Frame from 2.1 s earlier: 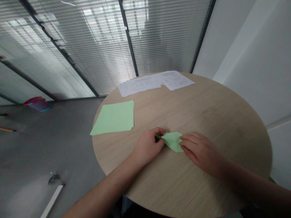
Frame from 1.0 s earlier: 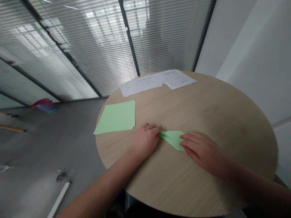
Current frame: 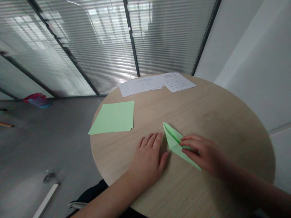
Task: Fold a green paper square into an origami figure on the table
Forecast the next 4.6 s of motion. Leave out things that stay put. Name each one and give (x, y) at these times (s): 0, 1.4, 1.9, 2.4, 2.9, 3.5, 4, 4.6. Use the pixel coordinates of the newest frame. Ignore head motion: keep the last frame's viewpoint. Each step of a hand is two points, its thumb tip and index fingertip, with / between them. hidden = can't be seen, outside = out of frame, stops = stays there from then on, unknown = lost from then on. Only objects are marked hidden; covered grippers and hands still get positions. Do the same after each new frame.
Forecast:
folded green origami paper: (176, 144) (177, 147) (181, 149) (189, 154) (185, 167) (186, 170) stops
left hand: (167, 153)/(164, 137) (172, 133)/(173, 129) (174, 136)/(176, 131) (174, 147)/(175, 145) (175, 172)/(174, 156) (174, 176)/(173, 156) (174, 181)/(174, 161) (176, 198)/(176, 163)
right hand: (185, 148)/(179, 144) (178, 130)/(174, 118) (180, 127)/(178, 115) (178, 135)/(171, 120) (175, 152)/(169, 143) (175, 148)/(167, 141) (175, 147)/(167, 141) (177, 146)/(168, 141)

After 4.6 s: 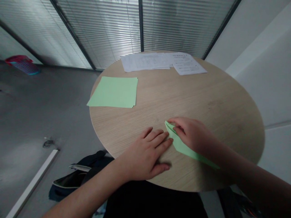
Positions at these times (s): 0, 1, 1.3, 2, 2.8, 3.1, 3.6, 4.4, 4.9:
folded green origami paper: (184, 148) (187, 144) (187, 148) (181, 147) (171, 127) (170, 122) (169, 122) (165, 120) (167, 119)
left hand: (170, 168)/(174, 142) (176, 152)/(174, 140) (177, 144)/(175, 142) (174, 144)/(174, 137) (166, 110)/(168, 124) (172, 102)/(169, 117) (171, 101)/(172, 111) (163, 99)/(163, 111) (161, 101)/(157, 88)
right hand: (176, 127)/(167, 122) (190, 129)/(183, 123) (192, 142)/(186, 135) (189, 144)/(189, 142) (176, 120)/(174, 128) (177, 114)/(171, 120) (175, 107)/(171, 117) (163, 118)/(160, 123) (161, 121)/(162, 127)

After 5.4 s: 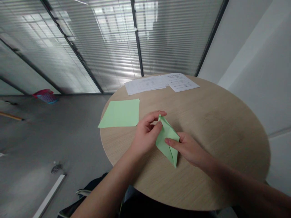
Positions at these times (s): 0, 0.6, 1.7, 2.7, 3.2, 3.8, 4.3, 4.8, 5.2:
left hand: (163, 122)/(166, 115) (159, 114)/(163, 117) (166, 112)/(166, 116) (155, 117)/(156, 115) (166, 116)/(164, 123) (159, 109)/(163, 111) (169, 115)/(169, 120) (164, 115)/(167, 119) (164, 131)/(163, 122)
right hand: (164, 140)/(169, 147) (164, 141)/(169, 148) (165, 140)/(167, 146) (164, 143)/(169, 151) (167, 139)/(174, 147) (166, 140)/(172, 147) (164, 142)/(167, 149) (169, 132)/(169, 141) (172, 131)/(178, 146)

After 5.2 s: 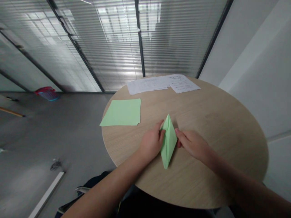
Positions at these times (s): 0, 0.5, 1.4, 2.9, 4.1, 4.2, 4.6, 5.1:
folded green origami paper: (168, 140) (169, 146) (173, 149) (170, 145) (171, 141) (170, 140) (170, 134) (170, 131)
left hand: (164, 131)/(164, 122) (166, 141)/(168, 134) (168, 152)/(173, 139) (162, 217)/(174, 183) (166, 133)/(166, 134) (165, 132)/(165, 132) (170, 128)/(168, 124) (169, 110)/(169, 111)
right hand: (173, 131)/(178, 145) (174, 138)/(176, 141) (180, 142)/(170, 133) (177, 144)/(167, 132) (173, 132)/(172, 135) (173, 132)/(173, 134) (175, 127)/(175, 122) (171, 120)/(168, 118)

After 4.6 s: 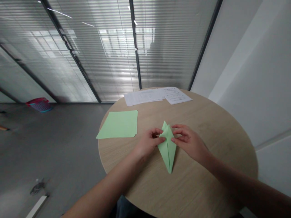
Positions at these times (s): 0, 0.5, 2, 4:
folded green origami paper: (167, 145) (167, 142) (169, 148) (182, 134)
left hand: (166, 139)/(164, 136) (165, 122)/(165, 123) (168, 127)/(169, 131) (177, 146)/(173, 152)
right hand: (171, 138)/(171, 133) (167, 132)/(164, 129) (168, 131)/(169, 140) (185, 116)/(181, 118)

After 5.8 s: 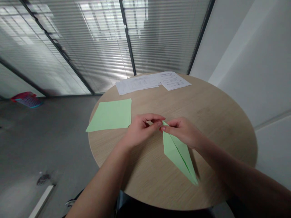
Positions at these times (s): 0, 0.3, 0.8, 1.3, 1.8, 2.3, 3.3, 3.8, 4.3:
folded green origami paper: (177, 150) (179, 153) (178, 151) (173, 142) (169, 135) (167, 136) (163, 131) (151, 124) (142, 118)
left hand: (161, 123)/(165, 120) (161, 127)/(162, 128) (166, 125)/(166, 128) (160, 116)/(162, 121) (160, 114)/(158, 126) (157, 111)/(160, 116) (160, 115)/(158, 121) (147, 109)/(144, 114) (133, 104)/(132, 108)
right hand: (161, 128)/(170, 136) (159, 133)/(173, 137) (161, 130)/(170, 137) (161, 129)/(168, 137) (161, 127)/(168, 135) (160, 128)/(166, 136) (163, 122)/(166, 132) (161, 131)/(165, 138) (164, 139)/(167, 142)

